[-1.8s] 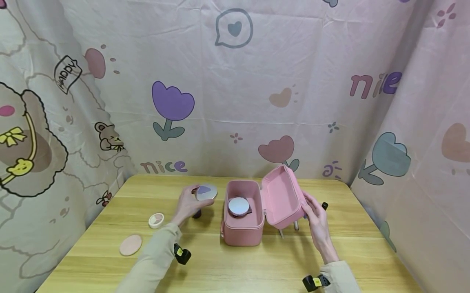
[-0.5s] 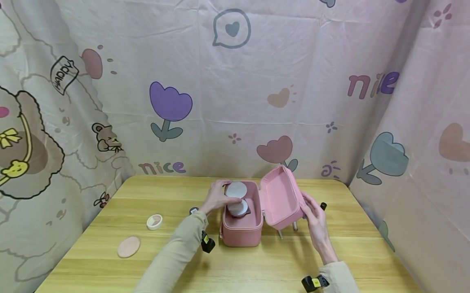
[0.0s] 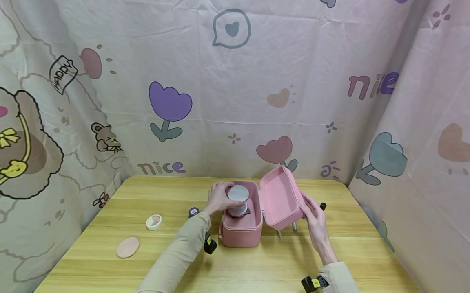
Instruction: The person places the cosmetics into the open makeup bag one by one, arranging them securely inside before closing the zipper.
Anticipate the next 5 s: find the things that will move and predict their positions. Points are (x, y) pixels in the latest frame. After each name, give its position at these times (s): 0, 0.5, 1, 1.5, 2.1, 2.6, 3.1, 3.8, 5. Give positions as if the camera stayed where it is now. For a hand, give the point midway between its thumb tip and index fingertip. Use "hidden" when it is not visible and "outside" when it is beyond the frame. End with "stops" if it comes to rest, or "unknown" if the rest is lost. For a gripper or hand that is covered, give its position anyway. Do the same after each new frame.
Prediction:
round silver compact: (238, 194) (236, 201) stops
left hand: (234, 196) (233, 194) (227, 192) (210, 192) (182, 194) (166, 201) (155, 208) (150, 219) (153, 217)

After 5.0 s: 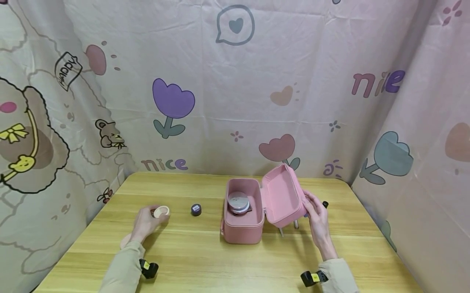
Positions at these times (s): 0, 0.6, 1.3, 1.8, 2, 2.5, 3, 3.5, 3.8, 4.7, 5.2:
small cream-colored round jar: (162, 212) (171, 207) (188, 200) (203, 193) (210, 192) (222, 187) (231, 187) (235, 188) (237, 189) (238, 196) (238, 197)
left hand: (156, 213) (166, 209) (184, 201) (199, 195) (207, 193) (219, 189) (229, 187) (233, 189) (235, 191) (234, 190) (227, 188)

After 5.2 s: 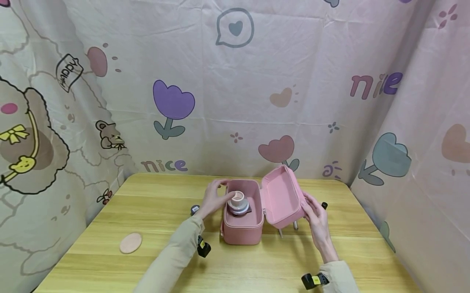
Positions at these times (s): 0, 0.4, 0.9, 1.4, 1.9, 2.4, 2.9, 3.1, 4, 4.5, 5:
small dark purple jar: (195, 210) (195, 210) (195, 210) (195, 210) (195, 211) (195, 209) (200, 205) (203, 202) (218, 193) (232, 193) (243, 199)
left hand: (227, 189) (216, 192) (201, 201) (194, 209) (193, 211) (193, 210) (198, 206) (200, 203) (217, 194) (231, 195) (242, 201)

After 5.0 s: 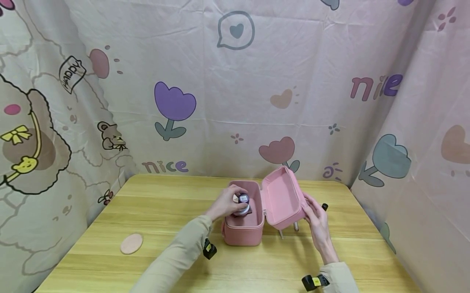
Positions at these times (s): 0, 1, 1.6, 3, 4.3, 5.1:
small dark purple jar: (243, 199) (251, 210) (252, 213) (252, 217) stops
left hand: (242, 202) (250, 213) (251, 216) (246, 207) (175, 200) (137, 223)

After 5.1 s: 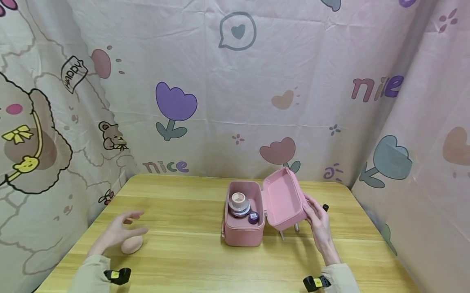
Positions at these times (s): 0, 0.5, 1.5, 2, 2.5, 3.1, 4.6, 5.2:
round peach powder puff: (132, 244) (132, 244) (135, 241) (146, 231) (165, 218) (191, 208) (237, 192) (246, 190)
left hand: (138, 223) (131, 239) (131, 244) (143, 234) (162, 221) (188, 209) (234, 193) (244, 192)

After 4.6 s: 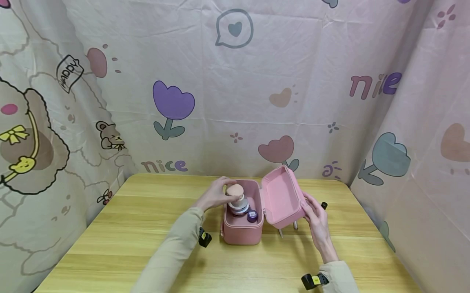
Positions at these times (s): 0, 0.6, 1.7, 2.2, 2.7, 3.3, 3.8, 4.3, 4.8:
round peach powder puff: (235, 190) (243, 188) (248, 199) (241, 198) stops
left hand: (233, 192) (242, 191) (243, 189) (236, 187) (226, 186) (224, 186) (222, 187) (219, 190) (216, 193)
right hand: (300, 199) (299, 199) (299, 199) (300, 199) (300, 199) (300, 199) (299, 197) (297, 194) (295, 189)

